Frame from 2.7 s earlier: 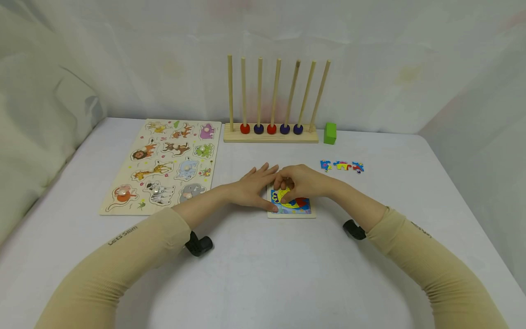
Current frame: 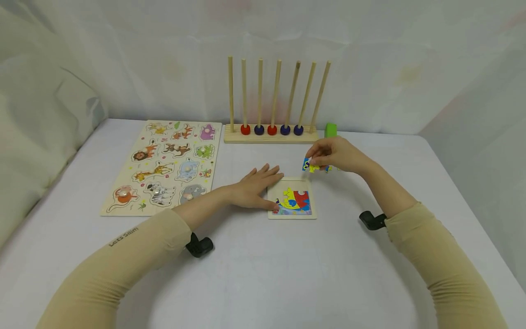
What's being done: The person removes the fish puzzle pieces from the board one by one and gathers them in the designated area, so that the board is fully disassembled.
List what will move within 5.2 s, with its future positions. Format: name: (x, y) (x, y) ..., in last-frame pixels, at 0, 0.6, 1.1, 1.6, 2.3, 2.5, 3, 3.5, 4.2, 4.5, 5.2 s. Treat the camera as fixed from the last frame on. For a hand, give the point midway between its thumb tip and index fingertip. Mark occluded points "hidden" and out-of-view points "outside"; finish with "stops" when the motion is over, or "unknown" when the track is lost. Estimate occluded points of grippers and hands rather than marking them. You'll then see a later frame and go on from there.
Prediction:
blue and yellow fish-eye puzzle piece: (311, 165) (325, 168) (330, 178) (329, 179) (328, 180) (329, 180) (329, 180) hidden hidden hidden hidden
right hand: (304, 160) (320, 163) (324, 172) (323, 175) (324, 173) (323, 167) (306, 168) (289, 183) (284, 197) stops

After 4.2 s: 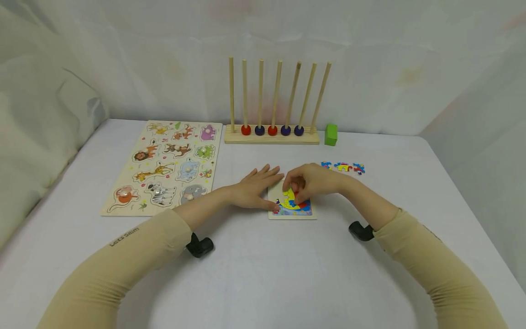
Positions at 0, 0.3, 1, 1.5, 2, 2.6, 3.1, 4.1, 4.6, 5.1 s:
yellow fish-body puzzle piece: (290, 198) (290, 198) (291, 198) (290, 198) (290, 197) (290, 197) (290, 197) (291, 196) (291, 195) (302, 179)
right hand: (285, 197) (284, 199) (284, 198) (284, 198) (284, 198) (285, 198) (284, 197) (287, 194) (285, 191) (298, 174)

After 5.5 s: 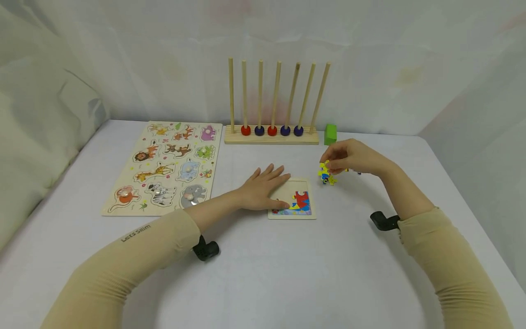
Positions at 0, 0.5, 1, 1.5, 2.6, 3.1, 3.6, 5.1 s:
yellow fish-body puzzle piece: (325, 170) (341, 172) (346, 179) stops
right hand: (320, 165) (338, 166) (342, 173) (340, 175) (338, 165) (318, 170) (300, 180) (296, 198)

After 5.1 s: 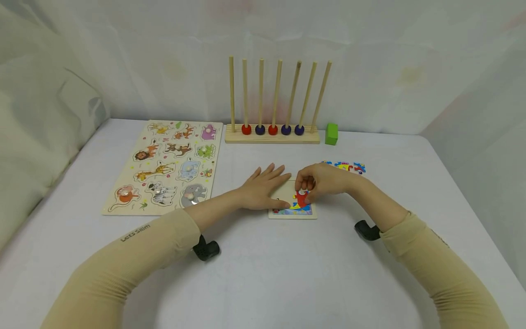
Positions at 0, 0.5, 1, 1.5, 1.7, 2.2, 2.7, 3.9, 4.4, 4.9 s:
red fish-tail puzzle piece: (302, 197) (302, 197) (302, 197) (302, 197) (302, 197) (311, 186) (336, 176) (362, 180) stops
right hand: (296, 198) (296, 197) (296, 196) (297, 196) (297, 194) (305, 180) (330, 173) (357, 175) stops

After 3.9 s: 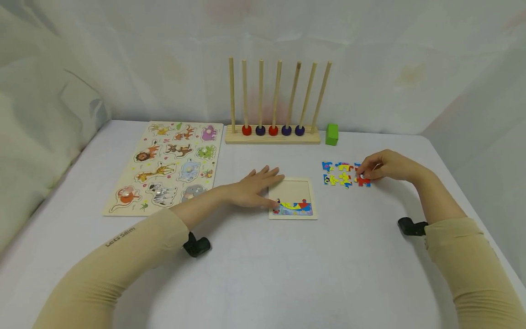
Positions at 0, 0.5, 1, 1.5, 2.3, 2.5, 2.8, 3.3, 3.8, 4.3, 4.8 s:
right hand: (357, 176) (357, 176) (356, 175) (325, 174) (278, 204) (275, 208) (274, 209) (275, 209) (275, 209) (275, 208) (274, 202)

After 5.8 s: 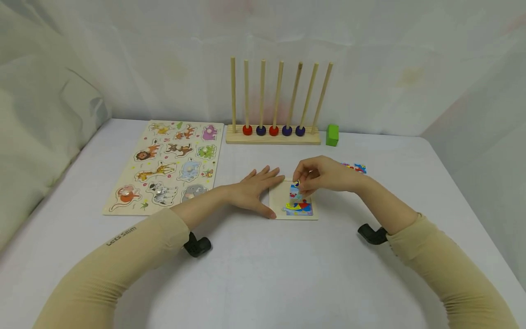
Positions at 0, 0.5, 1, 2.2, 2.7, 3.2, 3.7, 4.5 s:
light blue corner puzzle piece: (296, 190) (318, 179) (330, 187) (331, 194) stops
right hand: (292, 186) (316, 175) (327, 179) (327, 189) (327, 188) (326, 184) (311, 182) (289, 202)

